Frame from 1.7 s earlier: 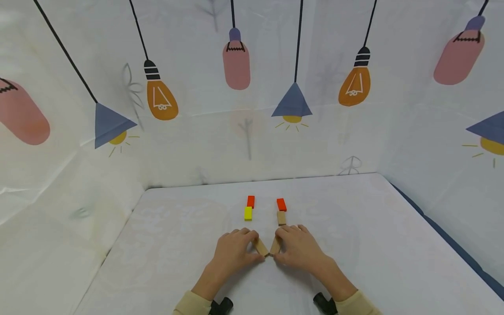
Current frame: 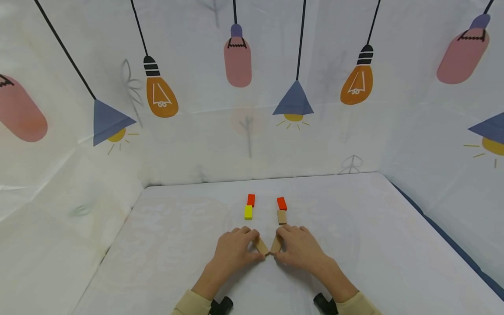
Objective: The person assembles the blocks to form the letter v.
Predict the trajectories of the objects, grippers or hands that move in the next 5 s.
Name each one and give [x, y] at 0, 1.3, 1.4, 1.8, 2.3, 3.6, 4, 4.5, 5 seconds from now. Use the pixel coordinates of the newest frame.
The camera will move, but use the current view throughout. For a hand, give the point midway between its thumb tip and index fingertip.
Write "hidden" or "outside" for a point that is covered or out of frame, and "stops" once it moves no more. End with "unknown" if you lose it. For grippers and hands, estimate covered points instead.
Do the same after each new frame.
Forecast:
left hand: [261, 252] [263, 249] [263, 249] [268, 253] [273, 259] [274, 266] stops
right hand: [277, 250] [282, 238] [282, 238] [286, 234] [287, 229] [286, 223] stops

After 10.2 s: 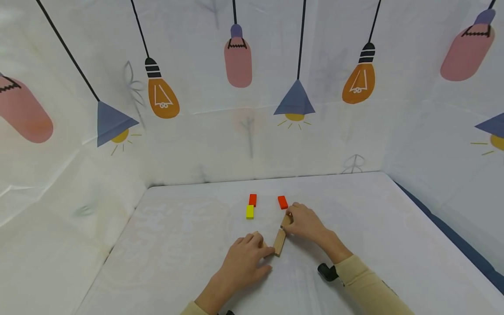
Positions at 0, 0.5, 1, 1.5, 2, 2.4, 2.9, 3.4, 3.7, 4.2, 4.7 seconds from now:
right hand: [288, 225] [288, 224] [287, 225] [287, 224] [287, 225] [286, 225] [286, 225] [286, 225] [286, 222] [286, 217] [286, 212]

